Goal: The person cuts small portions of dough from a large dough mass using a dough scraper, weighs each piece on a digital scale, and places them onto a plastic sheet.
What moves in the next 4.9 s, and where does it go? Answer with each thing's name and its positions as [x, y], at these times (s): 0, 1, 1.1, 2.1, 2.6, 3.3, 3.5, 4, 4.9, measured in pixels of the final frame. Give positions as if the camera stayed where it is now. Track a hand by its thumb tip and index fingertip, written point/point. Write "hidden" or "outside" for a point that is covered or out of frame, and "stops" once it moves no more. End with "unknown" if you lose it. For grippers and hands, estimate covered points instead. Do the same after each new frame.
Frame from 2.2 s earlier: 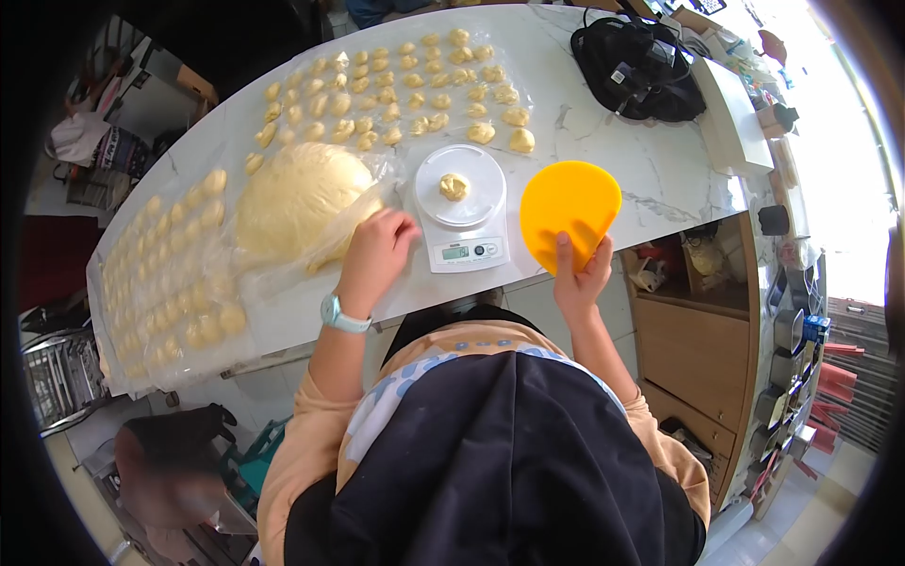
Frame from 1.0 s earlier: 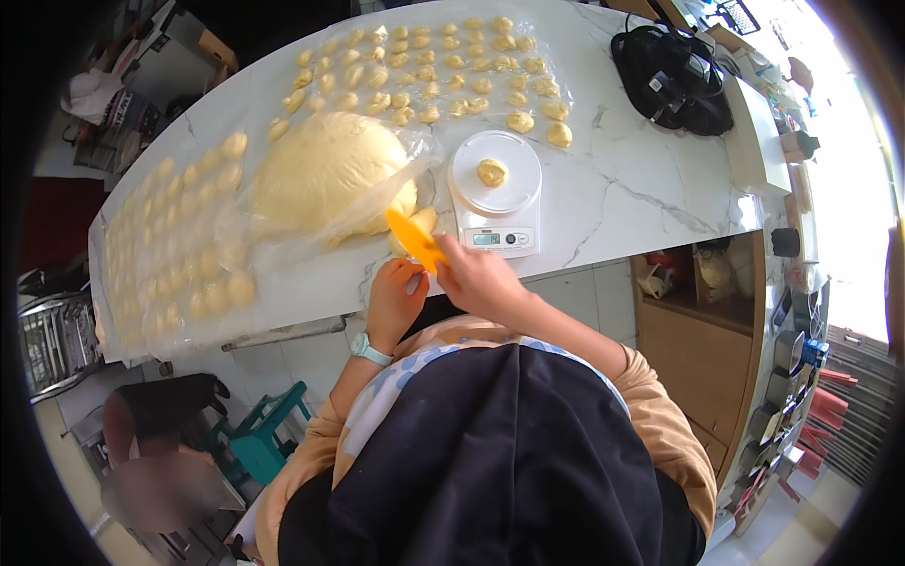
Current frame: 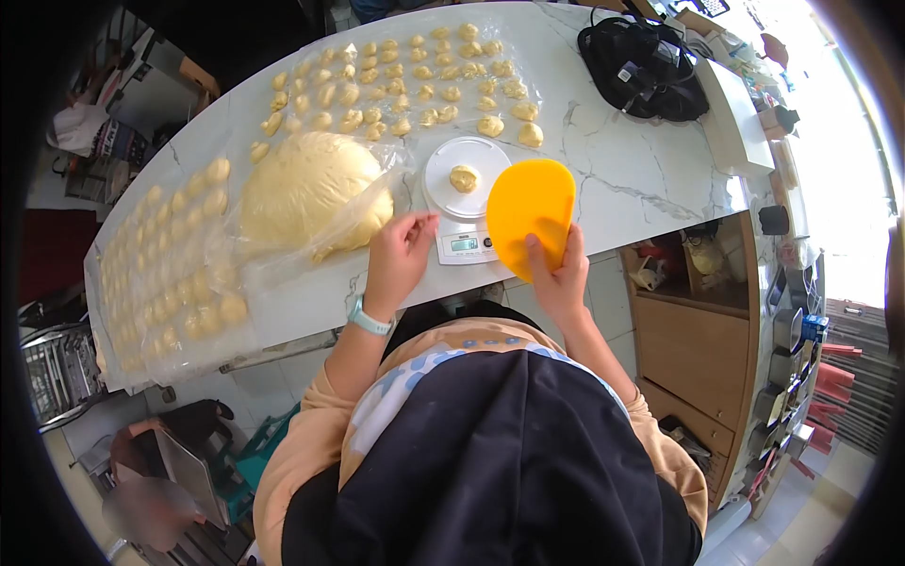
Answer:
orange plastic dough scraper: [530, 215] [579, 214] [583, 214] [597, 206] [551, 187] [351, 250] [354, 240] [414, 231] [497, 184]
small dough portion: [464, 178] [464, 178] [464, 178] [346, 104] [247, 135] stops
small dough portion: hidden hidden hidden hidden hidden hidden [393, 266] [400, 274] [462, 182]
left hand: [436, 229]/[433, 225] [399, 222]/[399, 194] [386, 240]/[385, 212] [328, 119]/[333, 93] [235, 138]/[228, 135] [392, 274]/[373, 261] [389, 278]/[369, 265] [395, 272]/[389, 273] [406, 260]/[392, 241]
right hand: [531, 241]/[548, 221] [577, 236]/[593, 226] [580, 234]/[595, 225] [596, 227]/[610, 216] [548, 205]/[565, 191] [382, 260]/[373, 239] [383, 252]/[374, 229] [429, 256]/[435, 237] [503, 205]/[524, 183]

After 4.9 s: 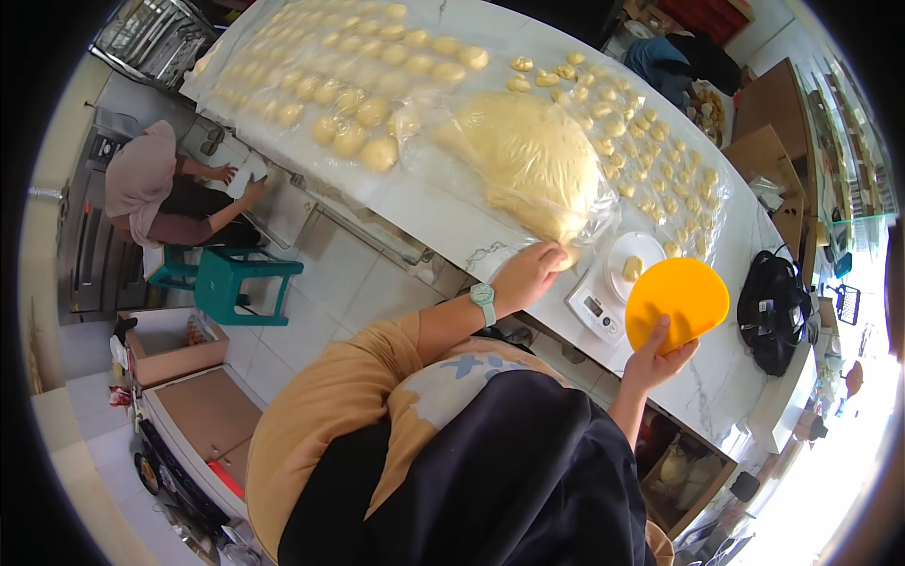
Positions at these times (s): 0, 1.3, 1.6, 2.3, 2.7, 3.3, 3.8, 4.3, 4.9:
orange plastic dough scraper: [674, 303] [552, 273] [684, 332] [691, 347] [695, 358] [697, 378] [544, 228] [688, 323] [589, 280]
small dough portion: [632, 267] [632, 267] [632, 267] [632, 267] [645, 273] [674, 312] stops
tapered dough chunk: [566, 259] hidden [543, 260] [543, 260] [543, 260] [543, 260] [528, 269] [560, 263] [541, 264]
left hand: [557, 277]/[566, 256] [528, 286]/[529, 273] [633, 267]/[636, 265] [649, 257]/[651, 256] [659, 286]/[669, 277] [634, 306]/[644, 293] [530, 278]/[533, 261] [634, 263]/[630, 268] [532, 280]/[528, 259]
right hand: [667, 319]/[685, 318] [553, 305]/[566, 290] [667, 344]/[681, 347] [686, 352]/[692, 357] [688, 362]/[693, 368] [691, 383]/[694, 388] [546, 262]/[556, 247] [672, 333]/[685, 336] [580, 316]/[601, 298]

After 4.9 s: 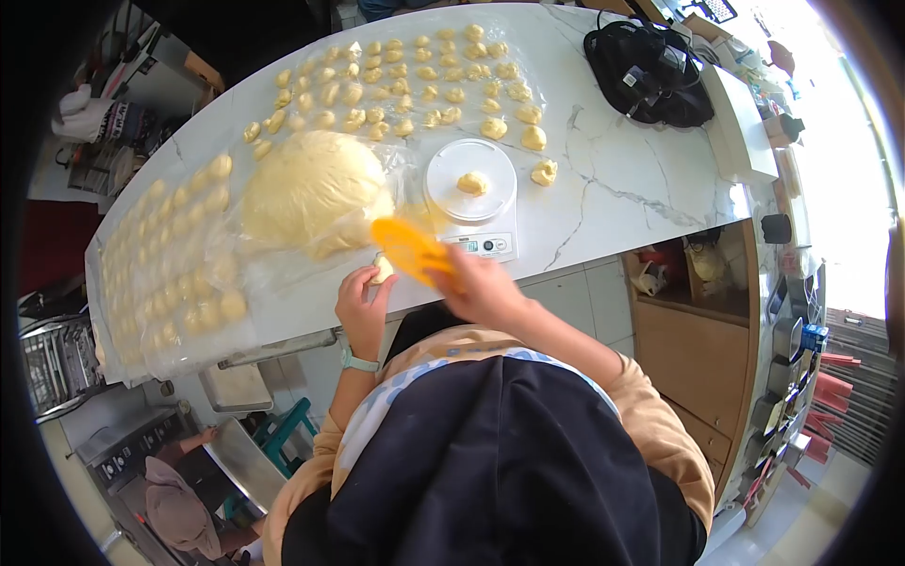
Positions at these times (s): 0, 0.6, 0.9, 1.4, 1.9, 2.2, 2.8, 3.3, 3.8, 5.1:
orange plastic dough scraper: [412, 249] [382, 251] [365, 251] [504, 222] [613, 217] [621, 211] [620, 177] [672, 209] [659, 183] [603, 167]
small dough portion: [474, 183] [474, 183] [474, 183] [474, 183] [474, 183] [474, 183] [474, 183] [575, 197] stops
tapered dough chunk: [382, 267] [386, 264] [388, 262] [392, 258] [400, 260] [404, 261] [411, 261] [416, 261] [416, 261] [404, 265]
left hand: [392, 283]/[373, 272] [412, 284]/[391, 264] [391, 294]/[380, 282] [422, 241]/[412, 231] [455, 222]/[454, 205] [406, 271]/[401, 266] [460, 198]/[451, 186] [566, 208]/[577, 190] [529, 238]/[534, 223] [409, 279]/[392, 269]
right hand: [437, 282]/[435, 252] [400, 281]/[407, 249] [392, 273]/[385, 245] [502, 248]/[517, 233] [606, 239]/[627, 232] [616, 229]/[635, 221] [616, 199]/[634, 188] [666, 226]/[681, 221] [657, 197]/[669, 191] [602, 187]/[616, 176]

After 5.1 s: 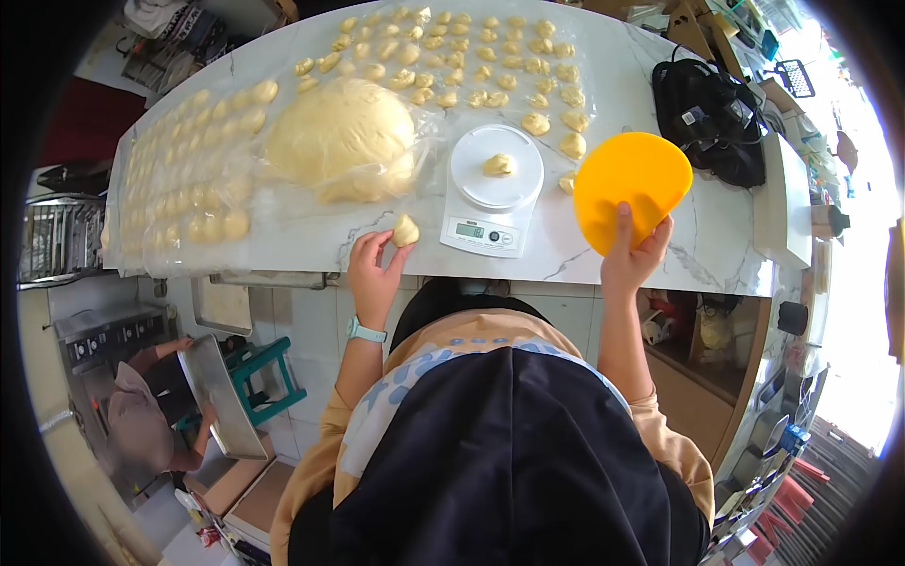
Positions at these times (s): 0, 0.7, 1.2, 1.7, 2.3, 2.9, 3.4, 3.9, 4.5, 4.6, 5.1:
orange plastic dough scraper: [631, 190] [479, 216] [660, 287] [390, 213] [459, 225] [656, 223] [631, 239] [621, 234] stops
left hand: [406, 247]/[391, 231] [474, 209]/[484, 181] [518, 186]/[527, 152] [394, 247]/[383, 241] [395, 242]/[388, 235] [479, 179]/[486, 158] [308, 363]/[306, 357] [258, 485]/[268, 464] [305, 447]/[321, 419] [299, 454]/[318, 430] [298, 456]/[320, 433]
right hand: [624, 209]/[642, 202] [464, 249]/[496, 233] [647, 302]/[665, 303] [406, 238]/[407, 211] [458, 249]/[463, 229] [645, 235]/[668, 233] [634, 247]/[657, 243] [640, 253]/[646, 246] [582, 486]/[568, 461] [581, 489]/[570, 460] [574, 494]/[561, 469]

